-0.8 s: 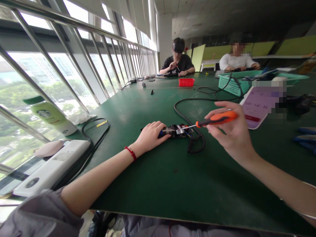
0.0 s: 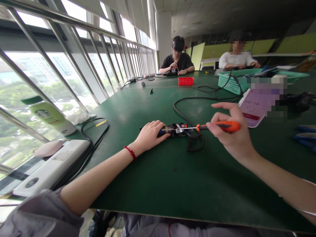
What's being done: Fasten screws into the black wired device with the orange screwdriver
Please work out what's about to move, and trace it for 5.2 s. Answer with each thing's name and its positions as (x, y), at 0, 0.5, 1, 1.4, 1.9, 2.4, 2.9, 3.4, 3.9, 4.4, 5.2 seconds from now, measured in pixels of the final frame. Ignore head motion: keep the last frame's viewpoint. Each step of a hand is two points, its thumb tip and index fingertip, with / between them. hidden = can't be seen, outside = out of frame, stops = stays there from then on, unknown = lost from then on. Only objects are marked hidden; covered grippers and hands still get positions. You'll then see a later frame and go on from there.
orange and black screwdriver: (211, 127) (212, 128) (209, 121) (211, 129) (210, 128) (209, 121) (211, 123) (212, 128) (210, 124) (215, 129) (216, 125)
right hand: (205, 125)/(211, 112) (206, 124)/(207, 117) (206, 126)/(217, 106) (204, 126)/(210, 112) (205, 125)/(207, 120) (206, 126)/(215, 111) (205, 126)/(215, 110) (205, 124)/(207, 116) (207, 126)/(212, 112) (213, 122)/(210, 131) (212, 121)/(214, 116)

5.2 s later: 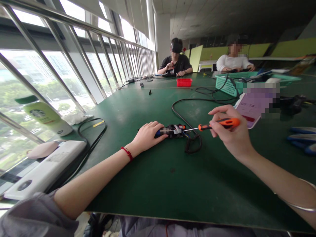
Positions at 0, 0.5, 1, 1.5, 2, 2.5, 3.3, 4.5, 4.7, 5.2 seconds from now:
orange and black screwdriver: (212, 126) (211, 124) (211, 125) (209, 127) (197, 135) (183, 150) (183, 151) (193, 127) stops
black wired device: (165, 131) (165, 131) (165, 131) (164, 131) (158, 129) (122, 117) (107, 116) (170, 129) stops
small dark screw: hidden hidden hidden hidden hidden hidden hidden (135, 117) (133, 118) (127, 121)
right hand: (208, 123)/(210, 117) (211, 120)/(212, 117) (207, 122)/(210, 112) (206, 125)/(206, 117) (195, 135)/(192, 124) (182, 159)/(173, 153) (183, 160)/(175, 154) (190, 138)/(187, 129) stops

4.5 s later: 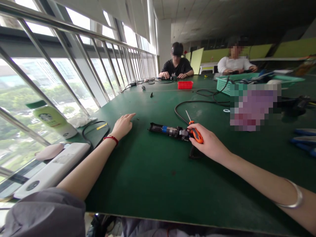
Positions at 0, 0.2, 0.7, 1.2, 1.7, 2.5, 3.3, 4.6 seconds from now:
orange and black screwdriver: (194, 130) (194, 131) (193, 129) (195, 128) (195, 129) (192, 129) (187, 134) (185, 137)
black wired device: (171, 132) (171, 132) (171, 132) (172, 132) (172, 133) (169, 131) (166, 133) (164, 130)
small dark screw: (137, 119) (135, 120) (130, 123) (132, 124) (131, 124) hidden hidden hidden
left hand: (129, 122)/(135, 114) (133, 123)/(140, 120) (126, 126)/(131, 122) (124, 125)/(132, 123) (127, 124)/(131, 124) (127, 124)/(129, 124) (170, 133)/(171, 133) (167, 130)/(169, 129)
right hand: (191, 140)/(188, 131) (191, 140)/(188, 131) (192, 140)/(188, 130) (194, 138)/(190, 128) (195, 139)/(191, 130) (192, 138)/(188, 130) (188, 144)/(182, 133) (187, 145)/(179, 133)

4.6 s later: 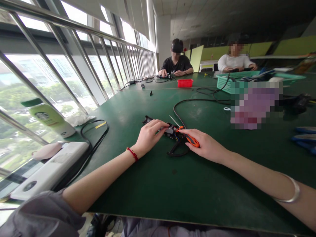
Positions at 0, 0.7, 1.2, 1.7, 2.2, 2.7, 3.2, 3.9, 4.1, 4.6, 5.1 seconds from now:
orange and black screwdriver: (186, 135) (193, 127) (211, 121) (206, 124) (200, 107) (197, 113) (196, 114) (196, 113) (196, 114) stops
left hand: (167, 129)/(169, 127) (167, 135)/(169, 120) (173, 139)/(169, 127) (171, 138)/(169, 128) stops
right hand: (188, 143)/(179, 132) (193, 135)/(193, 127) (213, 118)/(211, 119) (207, 124)/(206, 124) (199, 93)/(202, 107) (196, 102)/(197, 111) (196, 103)/(198, 112) (194, 104)/(198, 113) (196, 108)/(195, 105) (191, 107)/(194, 106) (192, 106)/(196, 110)

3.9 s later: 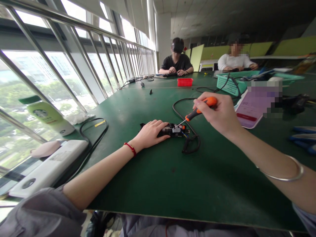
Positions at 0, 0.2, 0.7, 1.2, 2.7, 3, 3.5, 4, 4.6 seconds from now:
right hand: (194, 102)/(197, 112) (196, 107)/(195, 104) (190, 106)/(193, 105) (192, 105)/(196, 109) (190, 113)/(193, 94) (190, 113)/(190, 102) (187, 113)/(191, 100) (189, 110)/(193, 108) (187, 112)/(190, 97)

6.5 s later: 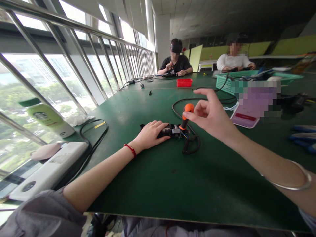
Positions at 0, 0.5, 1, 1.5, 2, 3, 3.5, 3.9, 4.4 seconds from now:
orange and black screwdriver: (185, 120) (195, 116) (198, 113) (200, 115) (207, 121) (205, 120) (205, 114) (206, 114) (206, 126)
black wired device: (165, 130) (165, 130) (165, 131) (165, 131) (164, 130) (163, 122) (163, 123) (163, 124) (164, 126)
left hand: (170, 137)/(169, 126) (170, 137)/(169, 126) (170, 137)/(169, 126) (169, 137)/(169, 126) (170, 136)/(169, 125) (165, 128)/(167, 117) (165, 128)/(168, 118) (166, 129)/(167, 118) (165, 130)/(166, 122)
right hand: (186, 116)/(190, 97) (189, 115)/(194, 118) (193, 110)/(198, 113) (197, 119)/(201, 105) (200, 120)/(207, 109) (200, 120)/(200, 115) (203, 116)/(208, 104) (204, 119)/(210, 104) (203, 121)/(207, 111)

